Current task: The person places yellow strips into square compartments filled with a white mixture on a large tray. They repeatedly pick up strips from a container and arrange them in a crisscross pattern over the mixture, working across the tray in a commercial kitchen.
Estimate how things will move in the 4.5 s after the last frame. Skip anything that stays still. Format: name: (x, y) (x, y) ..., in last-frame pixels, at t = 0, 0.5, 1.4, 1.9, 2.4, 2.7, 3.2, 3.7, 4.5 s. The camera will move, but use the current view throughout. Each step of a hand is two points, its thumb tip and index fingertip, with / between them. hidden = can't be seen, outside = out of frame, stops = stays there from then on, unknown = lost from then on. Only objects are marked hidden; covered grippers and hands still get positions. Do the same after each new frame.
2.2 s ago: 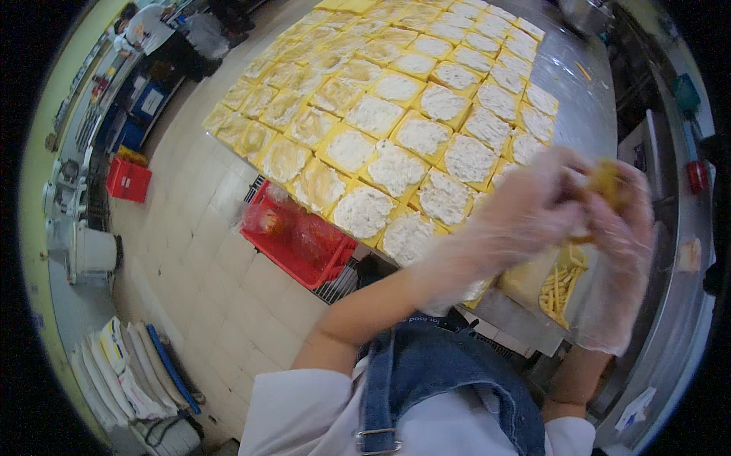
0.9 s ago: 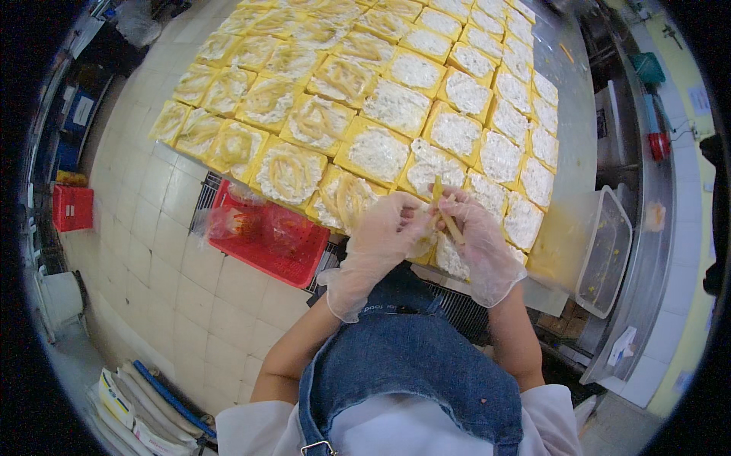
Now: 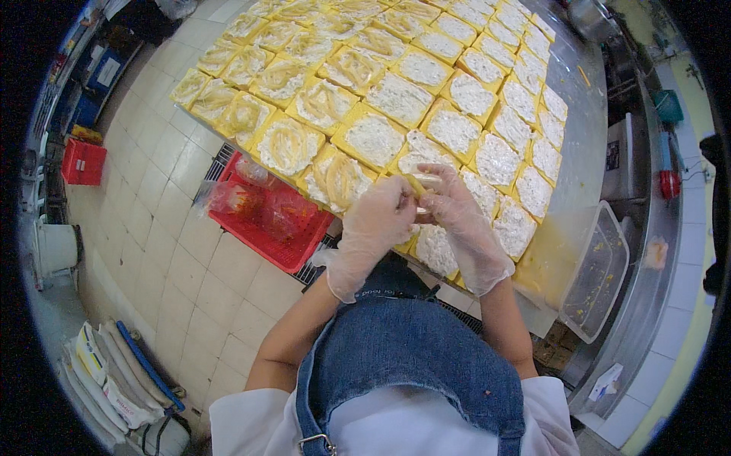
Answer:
bunch of yellow strips: (417, 189) (415, 189) (413, 207) (422, 200) (418, 198) (425, 143) (427, 145) hidden hidden
left hand: (411, 201)/(406, 191) (408, 205)/(403, 197) (386, 213)/(379, 209) (378, 217)/(371, 209) (406, 200)/(399, 196) (427, 158)/(425, 154) (417, 154)/(406, 150) (386, 148)/(375, 142) (427, 187)/(422, 180)
right hand: (421, 193)/(419, 170) (429, 190)/(425, 167) (414, 212)/(420, 199) (427, 200)/(432, 190) (427, 199)/(422, 173) (439, 162)/(441, 130) (439, 158)/(443, 134) (482, 185)/(490, 166) (535, 250)/(535, 250)

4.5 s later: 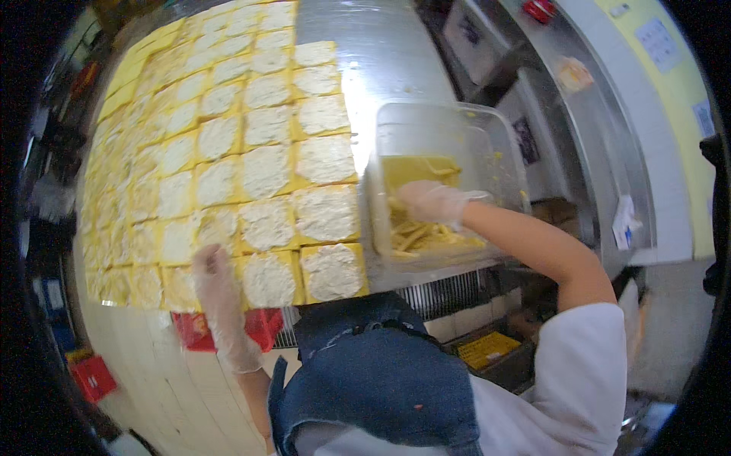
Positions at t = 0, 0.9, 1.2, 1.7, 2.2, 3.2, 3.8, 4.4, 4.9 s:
bunch of yellow strips: hidden (201, 221) (206, 213) (223, 217) (217, 228) stops
bunch of yellow strips: hidden hidden hidden hidden hidden (440, 164) (418, 161) (284, 256) (284, 259)
left hand: (221, 251)/(220, 246) (221, 222)/(222, 220) (212, 212)/(216, 211) (219, 226)/(213, 223) (201, 217)/(201, 208) (364, 186)/(363, 176) (393, 168)/(384, 157) (266, 264)/(267, 264) (274, 273)/(272, 271)
right hand: (405, 205)/(409, 203) (211, 233)/(218, 215) (216, 218)/(218, 204) (235, 208)/(238, 196) (448, 194)/(449, 186) (442, 182)/(429, 181) (407, 176)/(392, 149) (278, 264)/(285, 259) (281, 272)/(287, 265)

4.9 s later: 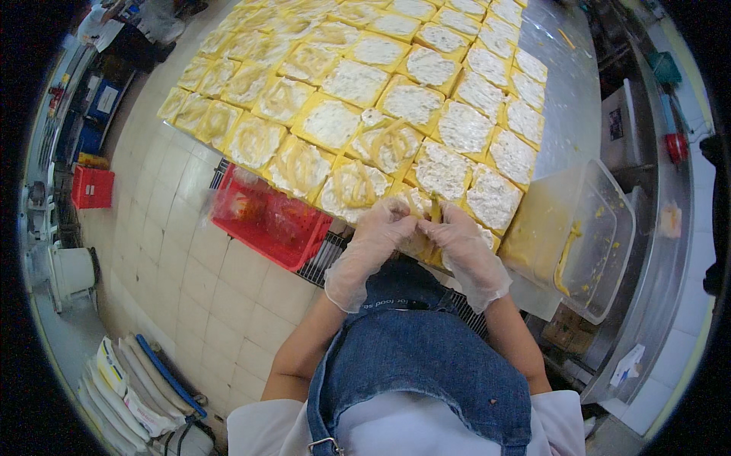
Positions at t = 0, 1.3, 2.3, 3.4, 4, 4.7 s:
bunch of yellow strips: (429, 214) (437, 203) (412, 205) (440, 168) hidden hidden
left hand: (414, 220)/(406, 217) (398, 211)/(383, 200) (401, 224)/(387, 215) (439, 168)/(429, 164) (414, 166)/(405, 149) (443, 189)/(434, 168)
right hand: (421, 224)/(424, 220) (435, 214)/(430, 207) (422, 211)/(435, 203) (448, 171)/(450, 167) (478, 209)/(485, 188) (538, 241)/(538, 240)

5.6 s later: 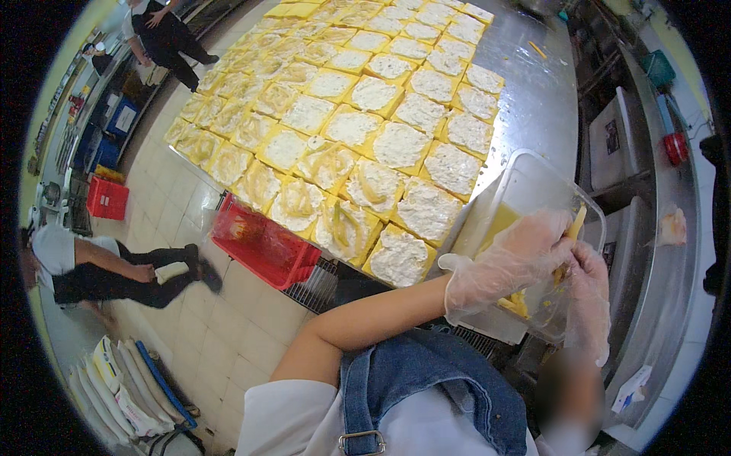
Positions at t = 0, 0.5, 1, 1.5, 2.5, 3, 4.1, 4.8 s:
bunch of yellow strips: (573, 234) (389, 191) (384, 189) (378, 185) (378, 185) (378, 185) (378, 185) hidden
bunch of yellow strips: hidden hidden hidden hidden hidden (547, 226) (576, 180) (296, 121)
left hand: (570, 243)/(560, 237) (379, 177)/(383, 178) (372, 188)/(367, 180) (369, 189)/(375, 179) (410, 195)/(407, 186) (544, 218)/(544, 201) (550, 180)/(541, 178) (284, 138)/(289, 142)
right hand: (563, 255)/(558, 251) (403, 193)/(411, 196) (397, 188)/(405, 183) (415, 197)/(416, 187) (477, 260)/(472, 246) (540, 239)/(535, 226) (575, 172)/(575, 164) (279, 129)/(294, 132)

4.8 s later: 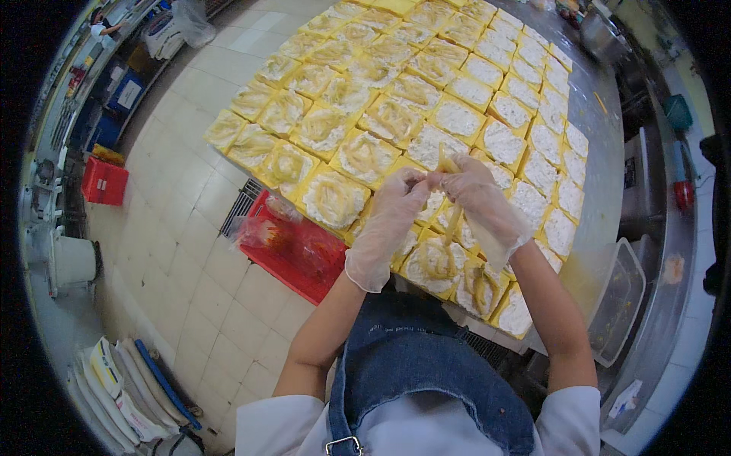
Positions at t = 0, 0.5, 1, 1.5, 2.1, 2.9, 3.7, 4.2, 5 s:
bunch of yellow strips: (444, 168) (414, 183) (417, 194) (430, 179) (431, 200) (441, 146) (441, 165) (469, 170) (444, 137)
left hand: (428, 184)/(425, 187) (408, 195)/(402, 193) (404, 205)/(403, 195) (422, 183)/(424, 186) (408, 182)/(397, 176) (431, 174)/(430, 173) (436, 171)/(438, 172) (408, 185)/(399, 181) (410, 184)/(406, 177)
right hand: (429, 176)/(437, 177) (420, 192)/(428, 183) (424, 205)/(431, 195) (425, 189)/(431, 184) (429, 202)/(444, 205) (447, 125)/(450, 135) (430, 162)/(438, 161) (461, 172)/(464, 180) (443, 153)/(450, 149)

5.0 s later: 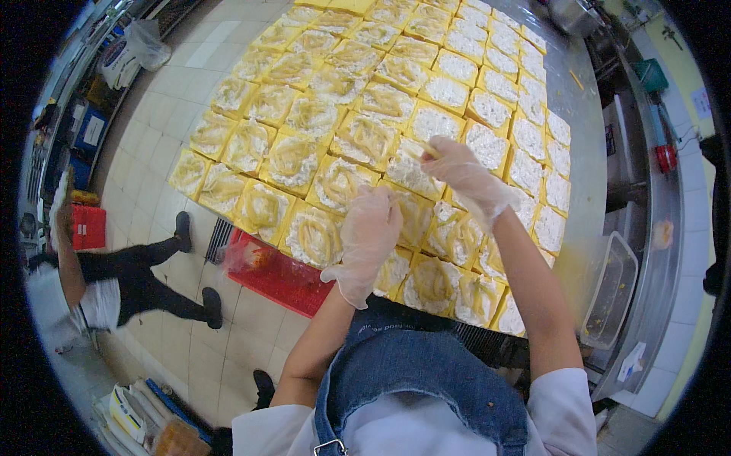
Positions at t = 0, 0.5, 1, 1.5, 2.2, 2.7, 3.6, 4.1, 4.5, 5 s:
bunch of yellow strips: (423, 149) (447, 164) (432, 150) (428, 142) (456, 144) (437, 121) (430, 130) hidden hidden hidden
left hand: (394, 206)/(388, 199) (410, 169)/(404, 161) (435, 154)/(434, 154) (430, 148)/(427, 150) (402, 140)/(392, 138) (435, 127)/(433, 136) (426, 123)/(423, 130) (386, 173)/(387, 159) (365, 159)/(367, 151) (375, 174)/(369, 162)
right hand: (424, 167)/(430, 162) (440, 150)/(429, 149) (440, 152)/(437, 147) (431, 153)/(434, 149) (454, 139)/(453, 145) (438, 129)/(439, 130) (442, 135)/(440, 127) (443, 129)/(446, 122) (613, 217)/(613, 207) (564, 278)/(562, 274)

